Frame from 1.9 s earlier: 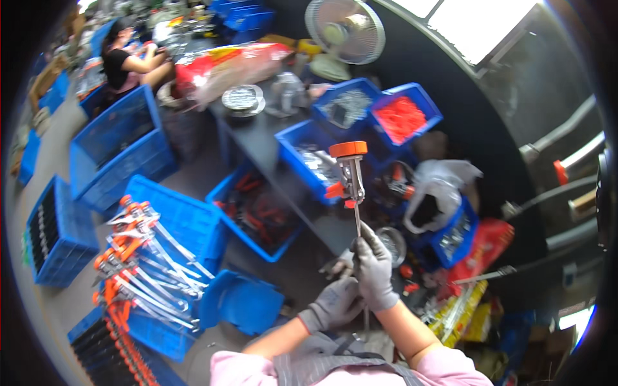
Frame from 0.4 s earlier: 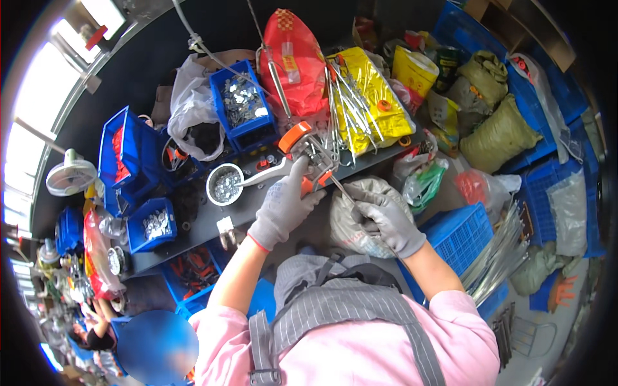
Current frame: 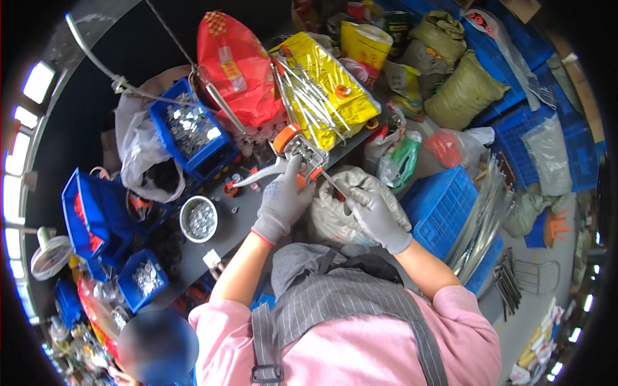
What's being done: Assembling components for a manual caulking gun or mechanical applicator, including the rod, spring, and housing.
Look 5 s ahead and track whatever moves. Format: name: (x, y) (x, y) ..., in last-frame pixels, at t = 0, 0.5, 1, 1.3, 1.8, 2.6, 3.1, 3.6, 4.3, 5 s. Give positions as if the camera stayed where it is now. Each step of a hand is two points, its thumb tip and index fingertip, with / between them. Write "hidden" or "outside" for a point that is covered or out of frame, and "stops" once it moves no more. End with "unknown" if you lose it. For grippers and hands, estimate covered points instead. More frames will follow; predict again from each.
orange and silver caulking gun handle: (300, 156) (294, 113) (302, 107) (258, 93) (222, 113) (362, 145) (447, 202) (462, 210) (473, 202) (460, 204)
short hooked metal rod: (340, 190) (321, 145) (339, 167) (367, 210) (330, 152) hidden hidden hidden hidden hidden
long hooked metal rod: hidden hidden hidden hidden hidden hidden hidden hidden (534, 255) (494, 244)
left hand: (311, 187)/(297, 159) (298, 137)/(291, 117) (299, 127)/(294, 108) (265, 121)/(257, 96) (231, 138)/(222, 115) (356, 165)/(358, 143) (443, 221)/(445, 201) (458, 228)/(460, 211) (469, 221)/(471, 203) (455, 223)/(455, 204)
right hand: (347, 204)/(337, 187) (329, 161)/(325, 149) (346, 179)/(340, 172) (372, 219)/(368, 220) (349, 184)/(350, 185) (405, 206)/(406, 202) (478, 275)/(481, 279) (484, 273)/(484, 276) (506, 284)/(501, 286) (482, 290)/(480, 292)

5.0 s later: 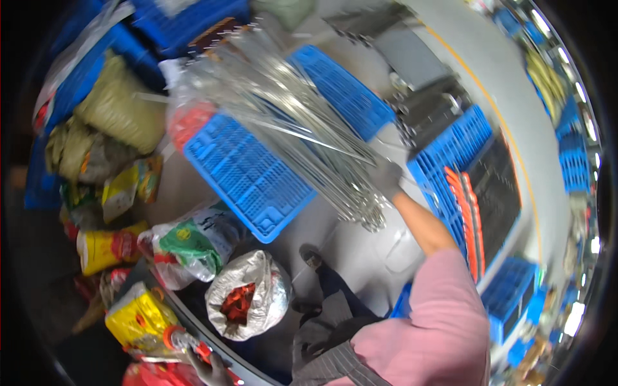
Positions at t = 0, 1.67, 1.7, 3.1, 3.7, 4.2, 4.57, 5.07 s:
long hooked metal rod: (285, 132) outside outside outside outside outside outside outside

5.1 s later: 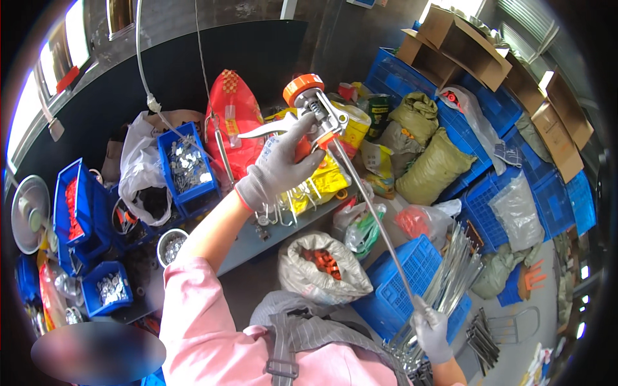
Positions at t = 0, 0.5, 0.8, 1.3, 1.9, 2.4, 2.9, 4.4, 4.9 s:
orange and silver caulking gun handle: (317, 114) (357, 134) (372, 128) (150, 297) hidden (173, 325) (112, 320) (114, 359) (117, 371)
long hooked metal rod: (381, 230) (392, 228) (408, 226) (431, 178) (131, 308) (171, 323) (104, 325) (93, 323) (94, 332)
left hand: (320, 156)/(313, 116) (344, 177)/(347, 137) (361, 181)/(363, 131) unknown
right hand: (411, 317)/(412, 298) (414, 309)/(404, 292) (425, 295)/(420, 271) (419, 212)/(398, 169) (138, 320)/(139, 316) (180, 335)/(180, 331) (149, 313)/(147, 310) (81, 325)/(76, 322) (87, 336)/(81, 336)

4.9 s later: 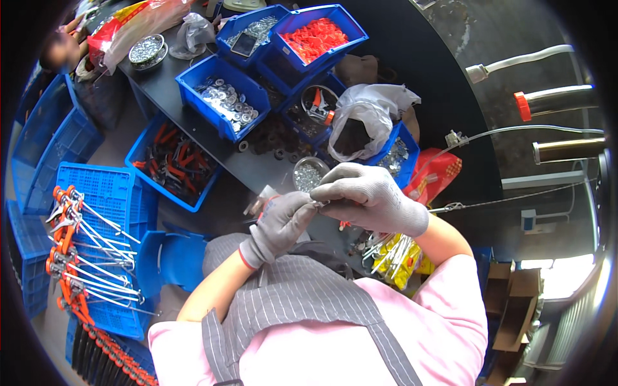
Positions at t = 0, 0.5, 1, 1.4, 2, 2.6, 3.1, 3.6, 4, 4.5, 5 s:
orange and silver caulking gun handle: (265, 273) (264, 268) (268, 264) (273, 269) (274, 276) (269, 178) (282, 137) (277, 139) (272, 148) (272, 231) (287, 264)
long hooked metal rod: (312, 206) (318, 204) (323, 203) (329, 209) (327, 213) (304, 184) (304, 153) (300, 158) (295, 169) (274, 170) (307, 198)
small silver nut: (320, 204) (325, 201) (330, 198) (337, 204) (332, 212) (314, 185) (310, 155) (309, 163) (305, 174) (306, 185) (307, 196)
round metal washer: hidden hidden hidden hidden hidden hidden hidden hidden hidden (281, 114) (327, 179)
round metal washer: hidden hidden hidden hidden hidden hidden hidden hidden hidden (282, 113) (330, 179)
left hand: (317, 210)/(318, 206) (319, 210)/(319, 208) (323, 207)/(324, 205) (330, 214)/(328, 213) (327, 219)/(325, 218) (297, 180)/(305, 189) (310, 152)/(305, 157) (309, 159)/(303, 160) (307, 176)/(298, 169) (292, 160)/(276, 139) (321, 184)/(322, 180)
right hand: (327, 212)/(317, 194) (335, 213)/(318, 202) (326, 216)/(334, 191) (334, 219)/(343, 200) (369, 223)/(354, 209) (352, 142)/(339, 154) (269, 97)/(268, 105) (239, 114)/(237, 113) (239, 107)/(240, 105) (288, 112)/(285, 110) (333, 177)/(322, 172)

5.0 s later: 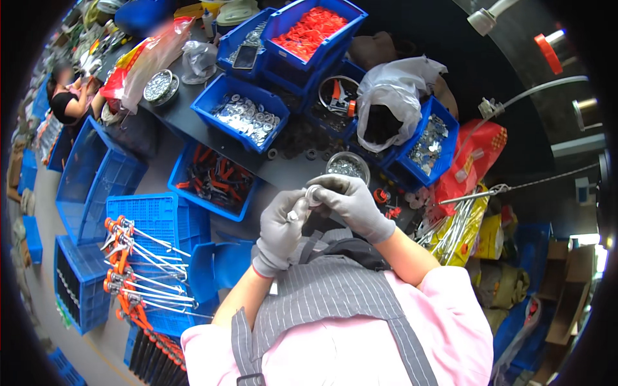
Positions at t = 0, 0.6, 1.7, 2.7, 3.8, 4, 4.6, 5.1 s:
orange and silver caulking gun handle: (274, 285) (266, 282) (329, 236) (368, 165) (368, 158) (365, 158) (328, 156) (321, 182)
long hooked metal rod: (293, 218) (270, 209) hidden (376, 167) (375, 162) (373, 161) hidden hidden
small silver nut: (293, 216) (270, 207) hidden hidden hidden hidden hidden hidden
round metal washer: (313, 195) (286, 187) (335, 195) (365, 155) (372, 151) (363, 149) (347, 184) (350, 215)
round metal washer: (316, 194) (262, 94) hidden hidden hidden hidden hidden hidden
white plastic plunger disc: hidden hidden hidden hidden hidden hidden (398, 161) (365, 199)
left hand: (306, 202)/(309, 196) (277, 191)/(280, 192) (310, 191)/(332, 181) (366, 155)/(367, 169) (374, 144)/(370, 162) (362, 149)/(358, 141) (340, 192)/(345, 168) (339, 214)/(321, 171)
right hand: (317, 192)/(309, 187) (288, 138)/(284, 124) (358, 193)/(360, 184) (367, 180)/(365, 177) (413, 190)/(416, 196) (411, 189)/(416, 194) (402, 162)/(396, 163) (371, 191)/(360, 197)

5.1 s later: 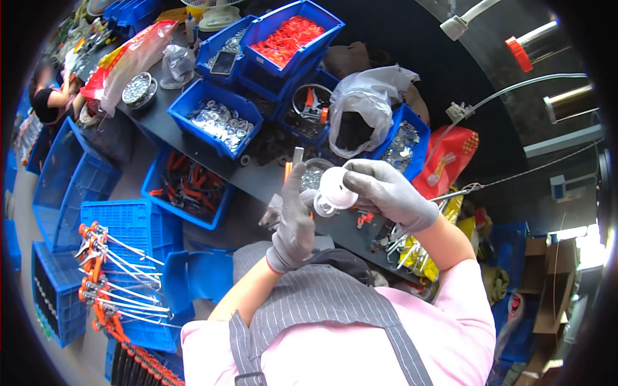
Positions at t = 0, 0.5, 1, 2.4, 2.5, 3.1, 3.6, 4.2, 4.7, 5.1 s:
orange and silver caulking gun handle: (295, 174) (288, 184) (285, 177) (239, 213) (239, 213) (245, 205) (254, 200) (264, 219) (282, 204) (289, 195)
white plastic plunger disc: (338, 187) (323, 202) (308, 202) (300, 215) (299, 215) (300, 216) (308, 218) (311, 213) (303, 215) (314, 206)
small silver nut: hidden hidden hidden hidden hidden hidden hidden hidden (307, 213) (317, 205)
left hand: (312, 202)/(294, 164) (305, 218)/(304, 164) (305, 199)/(307, 167) (321, 231)/(291, 202) (321, 231)/(291, 202) (324, 235)/(294, 203) (319, 238)/(297, 206) (256, 220)/(229, 192) (296, 228)/(296, 219) (298, 220)/(296, 219)
right hand: (343, 177)/(332, 186) (328, 196)/(339, 197) (366, 157)/(358, 158) (312, 232)/(305, 219) (313, 232)/(305, 219) (313, 227)/(306, 213) (319, 238)/(315, 224) (314, 232)/(293, 195) (308, 237)/(286, 201) (349, 187)/(319, 182)

